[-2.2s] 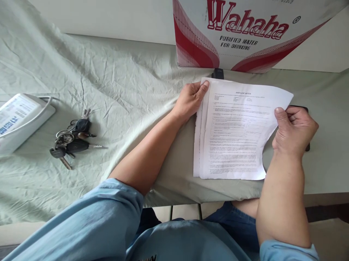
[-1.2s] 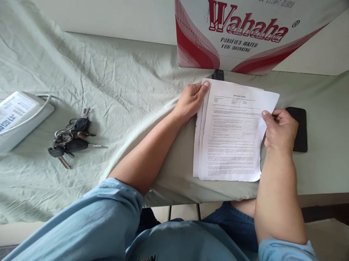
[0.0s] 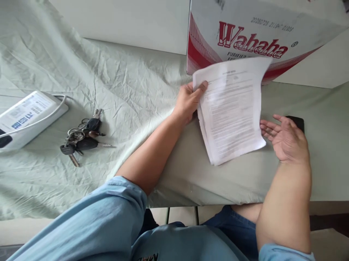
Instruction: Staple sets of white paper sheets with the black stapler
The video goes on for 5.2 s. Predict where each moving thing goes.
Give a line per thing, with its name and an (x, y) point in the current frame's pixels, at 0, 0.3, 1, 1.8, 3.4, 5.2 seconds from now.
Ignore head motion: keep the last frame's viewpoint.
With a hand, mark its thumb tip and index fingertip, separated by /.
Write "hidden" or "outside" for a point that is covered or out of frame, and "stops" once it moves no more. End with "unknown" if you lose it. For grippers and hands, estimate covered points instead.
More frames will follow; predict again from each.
stack of white printed paper sheets: (231, 111) (223, 101) (223, 95) (280, 88) (261, 108) hidden
left hand: (214, 77)/(206, 89) (202, 69)/(198, 79) (211, 80)/(210, 76) (219, 98)/(214, 89) (220, 103)/(209, 107) (205, 106)/(226, 101)
right hand: (283, 117)/(272, 117) (269, 117)/(269, 123) (255, 132)/(253, 138) (289, 138)/(313, 115) (272, 143)/(277, 133) unknown

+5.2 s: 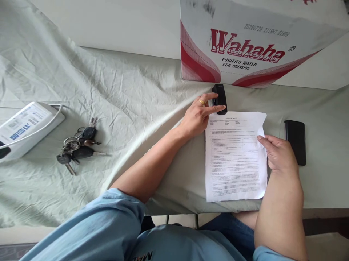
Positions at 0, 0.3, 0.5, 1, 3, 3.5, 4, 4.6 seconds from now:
stack of white printed paper sheets: hidden hidden (238, 155) (237, 154) (235, 145) (232, 143) (230, 139) (249, 88)
left hand: (202, 112)/(223, 107) (202, 114)/(223, 110) (202, 115)/(223, 109) (209, 93)/(210, 107) (220, 99)/(201, 115) unknown

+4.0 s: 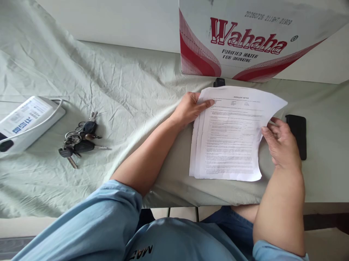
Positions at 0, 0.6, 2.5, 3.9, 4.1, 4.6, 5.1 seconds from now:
stack of white printed paper sheets: (230, 133) (249, 81) (266, 112) (235, 154) (235, 155) (236, 153) (236, 150)
left hand: (218, 97)/(208, 104) (198, 77)/(194, 76) (214, 108)/(205, 98) (203, 115)/(208, 114) (204, 113)/(209, 113) (208, 111)/(208, 116) (206, 108)/(211, 106)
right hand: (260, 126)/(266, 118) (257, 130)/(269, 114) (272, 134)/(284, 115) unknown

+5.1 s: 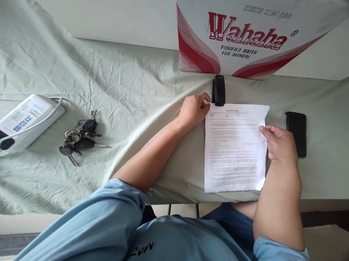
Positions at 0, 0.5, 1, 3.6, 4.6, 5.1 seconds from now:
stack of white printed paper sheets: (236, 148) (237, 147) (239, 147) (235, 136) (263, 99) (261, 97)
left hand: (205, 105)/(210, 104) (207, 106)/(226, 101) (204, 108)/(224, 104) unknown
right hand: (256, 127)/(259, 132) (258, 126)/(261, 131) (255, 127)/(257, 126) (270, 119)/(276, 120) (270, 139)/(291, 121) unknown

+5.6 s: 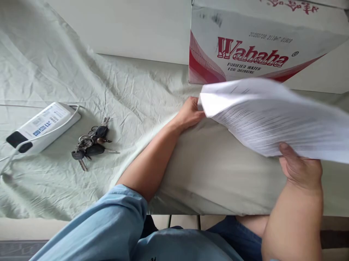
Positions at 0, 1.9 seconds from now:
stack of white printed paper sheets: (270, 120) (239, 161)
left hand: (221, 109)/(212, 108) (208, 116)/(211, 110)

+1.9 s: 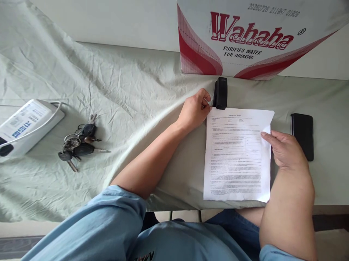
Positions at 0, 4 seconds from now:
stack of white printed paper sheets: (238, 154) (232, 135)
left hand: (205, 109)/(208, 103) (224, 91)/(213, 99)
right hand: (256, 134)/(259, 135) (262, 122)/(274, 124)

